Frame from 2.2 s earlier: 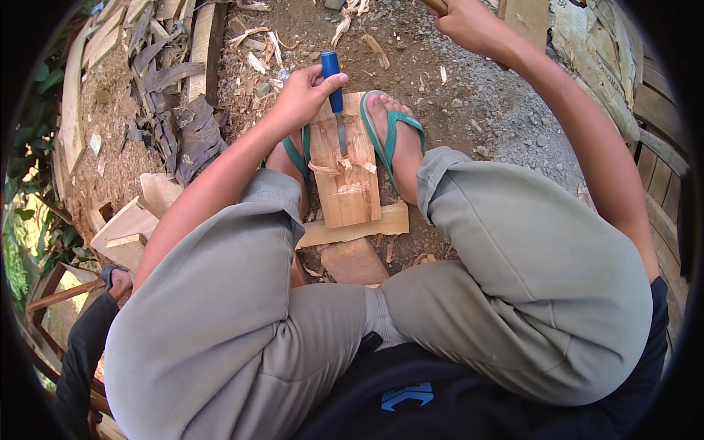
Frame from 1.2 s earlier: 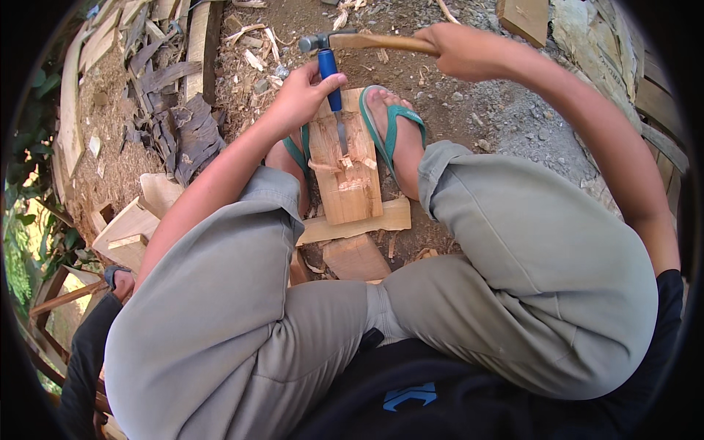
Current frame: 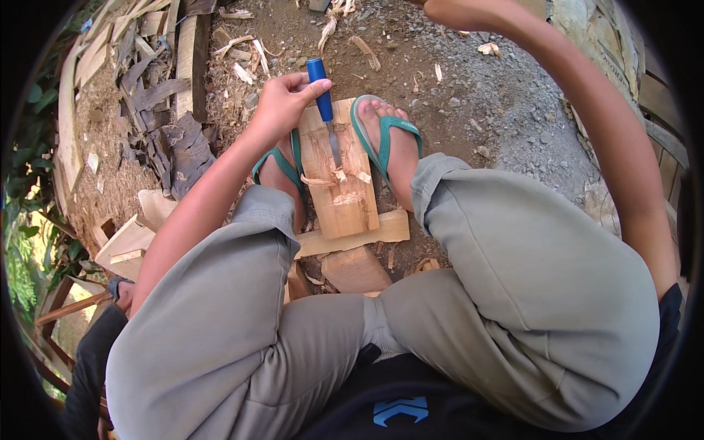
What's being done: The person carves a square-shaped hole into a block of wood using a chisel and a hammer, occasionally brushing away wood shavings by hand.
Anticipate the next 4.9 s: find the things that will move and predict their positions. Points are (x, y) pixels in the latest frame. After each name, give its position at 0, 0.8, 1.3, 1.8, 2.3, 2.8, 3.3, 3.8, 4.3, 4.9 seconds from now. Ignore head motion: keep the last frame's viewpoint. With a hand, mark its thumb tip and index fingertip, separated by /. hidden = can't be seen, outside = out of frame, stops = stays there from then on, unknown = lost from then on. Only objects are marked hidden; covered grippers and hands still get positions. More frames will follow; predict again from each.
blue-handled chisel: (326, 112) (326, 115) (331, 116) (320, 121) (329, 116) (329, 115) (335, 111) (325, 133) (329, 116) (332, 117)
wooden-handled claw hammer: hidden (362, 48) (368, 38) (374, 29) (381, 19) (395, 17) (436, 15) (432, 41) (466, 20) (432, 34)
left hand: (332, 82)/(323, 90) (331, 82)/(323, 88) (341, 95)/(329, 93) (327, 92)/(320, 93) (338, 76)/(336, 91) (340, 82)/(336, 95) (346, 83)/(342, 90) (329, 121)/(328, 109) (337, 90)/(331, 93) (335, 88)/(334, 88)
right hand: (434, 15)/(416, 11) (431, 32)/(416, 28) (439, 5)/(429, 4) (446, 27)/(433, 20) (441, 16)/(425, 13) (441, 50)/(431, 45) (448, 32)/(435, 23) (430, 61)/(424, 52) (442, 35)/(469, 49) (469, 28)/(458, 24)

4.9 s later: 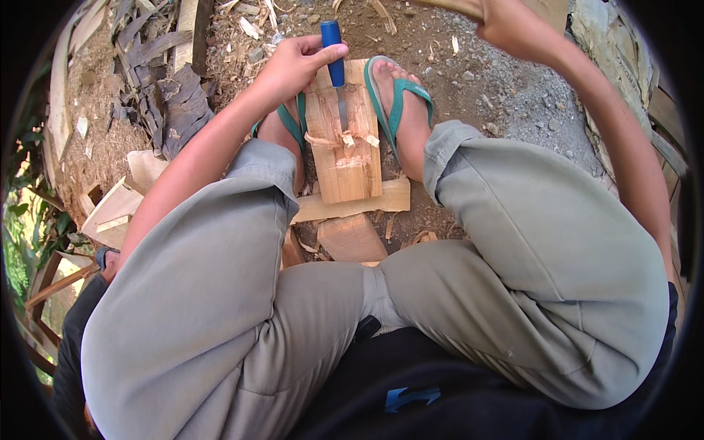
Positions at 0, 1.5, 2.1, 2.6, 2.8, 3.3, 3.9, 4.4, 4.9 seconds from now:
blue-handled chisel: (338, 77) (325, 77) (315, 83) (237, 27) (258, 33) (273, 41) (299, 55) stops
wooden-handled claw hammer: (450, 4) hidden (424, 28) stops
left hand: (345, 48)/(341, 49) (340, 54)/(327, 58) (317, 72)/(316, 64) outside/(204, 8) outside/(213, 8) outside/(222, 3) (301, 24)/(298, 32) stops
right hand: (490, 4)/outside (474, 15)/(481, 15) (450, 64)/(459, 46) (365, 149)/(350, 124) (363, 144)/(350, 128) (364, 138)/(353, 134) (378, 161)/(370, 158) (367, 133)/(357, 133) (387, 167)/(376, 164)

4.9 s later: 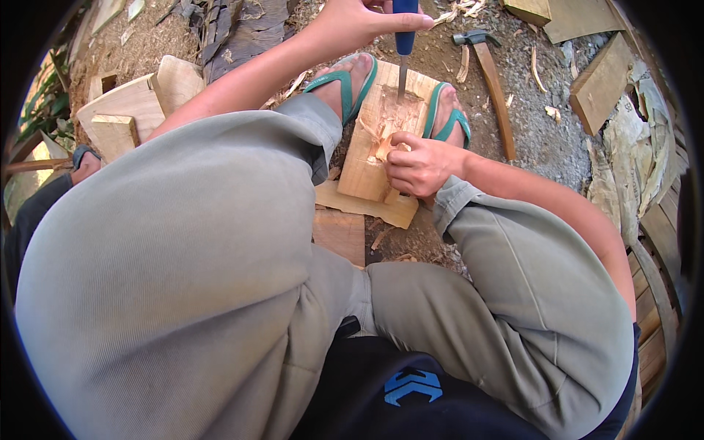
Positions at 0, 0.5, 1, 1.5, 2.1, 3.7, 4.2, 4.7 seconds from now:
blue-handled chisel: (405, 44) (404, 45) (404, 64) (403, 66) (404, 65) (410, 78) (405, 85) (407, 86)
wooden-handled claw hammer: (494, 84) (494, 84) (494, 84) (494, 84) (494, 84) (513, 46) (539, 59) (491, 61)
left hand: (423, 20)/(413, 25) (421, 17)/(418, 17) (426, 44)/(413, 43) (423, 40)/(412, 42) (425, 38)/(408, 38) (432, 58)/(418, 57) (428, 67)/(407, 65) (430, 71)/(414, 66)
right hand: (412, 180)/(404, 173) (409, 135)/(398, 133) (428, 156)/(425, 147) (526, 123)/(530, 113) (508, 142)/(517, 128) (538, 86)/(539, 72) (539, 84)/(536, 63) (540, 103)/(526, 83)

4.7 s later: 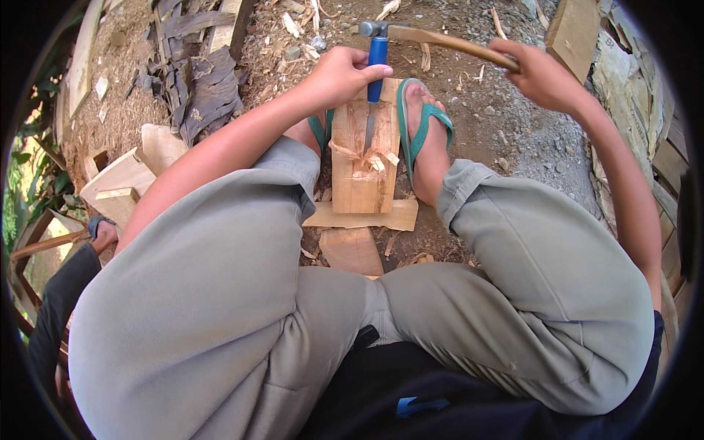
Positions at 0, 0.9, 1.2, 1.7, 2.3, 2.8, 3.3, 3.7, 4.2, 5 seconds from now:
blue-handled chisel: (374, 93) (391, 94) (383, 98) (375, 97) (376, 98) (382, 107) (386, 102) (389, 102) (382, 111) (382, 108)
wooden-handled claw hammer: (449, 42) (458, 52) (460, 59) outside (461, 22) (502, 12) (513, 5) (489, 20) (461, 53) (457, 67)
left hand: (390, 71)/(376, 70) (407, 78)/(391, 72) (402, 80)/(386, 77) (395, 76)/(378, 80) (397, 77)/(379, 77) (401, 99)/(385, 90) (405, 88)/(389, 83) (408, 91)/(392, 86) (400, 106)/(390, 95) (396, 97)/(387, 93)
right hand: (514, 70)/(493, 53) (536, 87)/(522, 72) (524, 103)/(513, 87) (537, 60)/(530, 42) (523, 65)/(512, 55) (537, 62)/(533, 46) (547, 53)/(535, 34) (536, 78)/(523, 64) (513, 98)/(510, 85) (519, 98)/(515, 86)

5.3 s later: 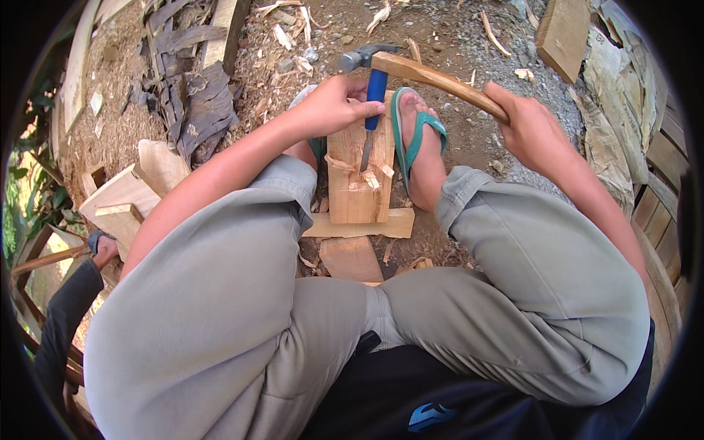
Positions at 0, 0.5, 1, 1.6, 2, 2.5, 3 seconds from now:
blue-handled chisel: (372, 120) (331, 167) (330, 82) (337, 84) (353, 83) (361, 92) (367, 90)
wooden-handled claw hammer: (438, 80) (462, 66) (442, 76) (425, 94) (423, 92) (549, 51) (465, 64)
left hand: (384, 108)/(376, 104) (321, 190)/(324, 163) (323, 82)/(331, 64) (334, 84)/(340, 64) (353, 88)/(364, 70) (363, 103)/(373, 84) (369, 101)/(379, 86)
right hand: (506, 114)/(494, 102) (472, 116)/(479, 108) (436, 137)/(437, 118) (427, 150)/(417, 130) (429, 142)/(422, 125) (540, 95)/(544, 77) (537, 112)/(528, 90)

